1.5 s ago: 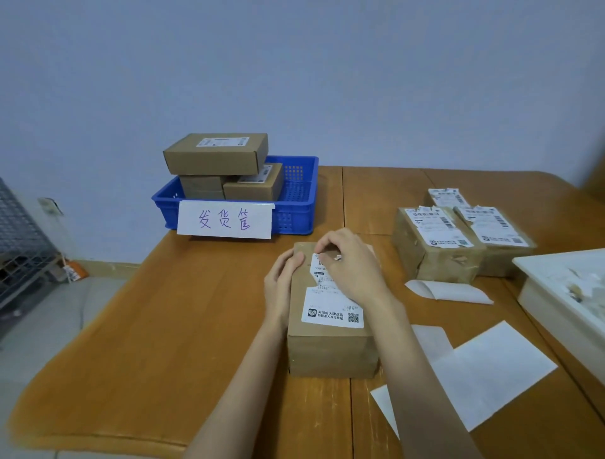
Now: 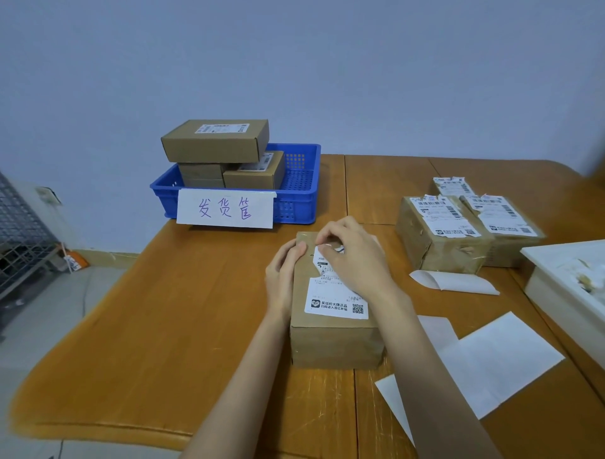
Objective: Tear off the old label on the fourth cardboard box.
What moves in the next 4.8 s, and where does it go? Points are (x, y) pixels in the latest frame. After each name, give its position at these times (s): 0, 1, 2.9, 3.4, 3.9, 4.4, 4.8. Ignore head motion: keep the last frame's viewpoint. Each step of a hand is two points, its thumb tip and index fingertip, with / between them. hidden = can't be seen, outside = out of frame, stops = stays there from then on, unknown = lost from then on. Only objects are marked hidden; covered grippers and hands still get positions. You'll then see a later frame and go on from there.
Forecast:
right hand: (320, 243)/(317, 243) (327, 243)/(322, 250) (328, 245)/(335, 271) (332, 251)/(340, 276) (347, 241)/(335, 233) (340, 237)/(337, 243) (311, 246)/(332, 273)

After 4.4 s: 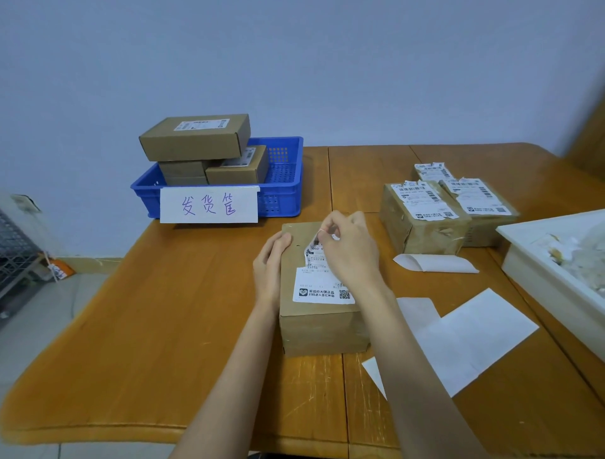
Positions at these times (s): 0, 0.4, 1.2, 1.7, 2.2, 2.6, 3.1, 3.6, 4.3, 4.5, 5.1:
right hand: (322, 226)/(319, 232) (293, 236)/(315, 261) (326, 234)/(330, 256) (353, 236)/(347, 220) (344, 235)/(329, 231) (345, 236)/(333, 235) (346, 234)/(340, 232) (353, 234)/(346, 232) (351, 234)/(348, 235) (350, 234)/(346, 236) (343, 221)/(335, 227)

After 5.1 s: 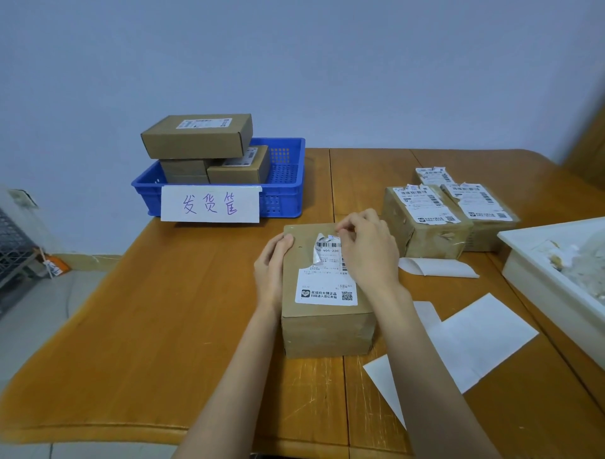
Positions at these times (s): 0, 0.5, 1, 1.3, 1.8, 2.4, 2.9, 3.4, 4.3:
right hand: (347, 223)/(338, 228) (350, 226)/(341, 226) (345, 233)/(343, 238) (353, 227)/(350, 228) (342, 221)/(329, 234) (330, 232)/(329, 233) (342, 215)/(340, 199) (328, 249)/(332, 261) (284, 290)/(300, 284)

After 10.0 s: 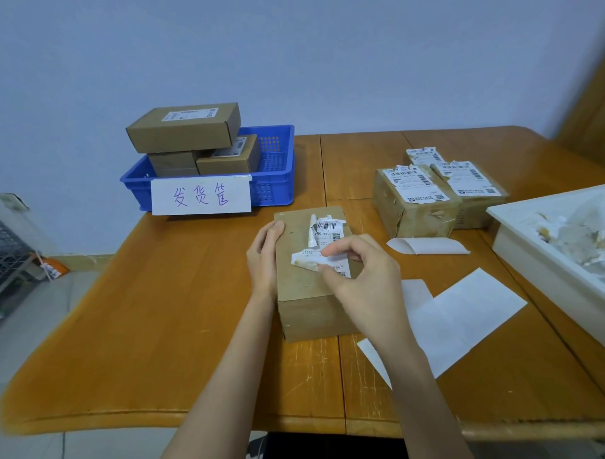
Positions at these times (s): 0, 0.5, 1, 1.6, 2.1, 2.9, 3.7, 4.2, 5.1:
right hand: (319, 265)/(320, 255) (335, 262)/(332, 257) (349, 261)/(342, 258) (348, 251)/(339, 248) (343, 238)/(335, 231) (344, 238)/(331, 233) (338, 228)/(350, 242) (337, 236)/(344, 248) (328, 228)/(340, 248)

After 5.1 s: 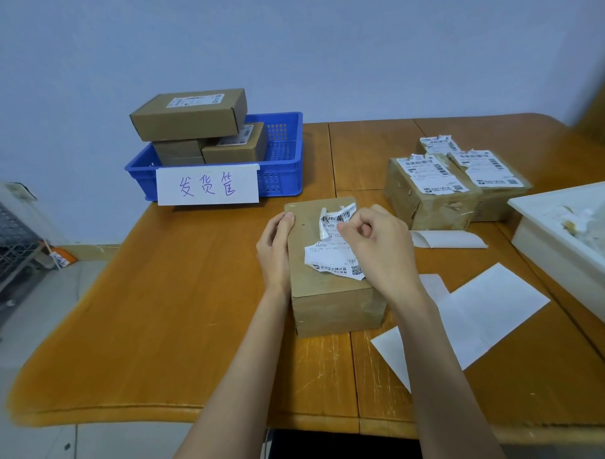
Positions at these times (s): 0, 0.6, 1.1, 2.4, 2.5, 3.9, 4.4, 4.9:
torn white shipping label: (336, 243) (335, 244) (335, 243) (337, 242) (336, 242) (340, 231) (349, 223) (347, 232)
right hand: (341, 220)/(355, 241) (345, 227)/(362, 249) (343, 225)/(366, 250) (346, 224)/(368, 251) (345, 224)/(370, 255) (340, 243)/(348, 248) (364, 214)/(357, 226) (358, 212)/(331, 194)

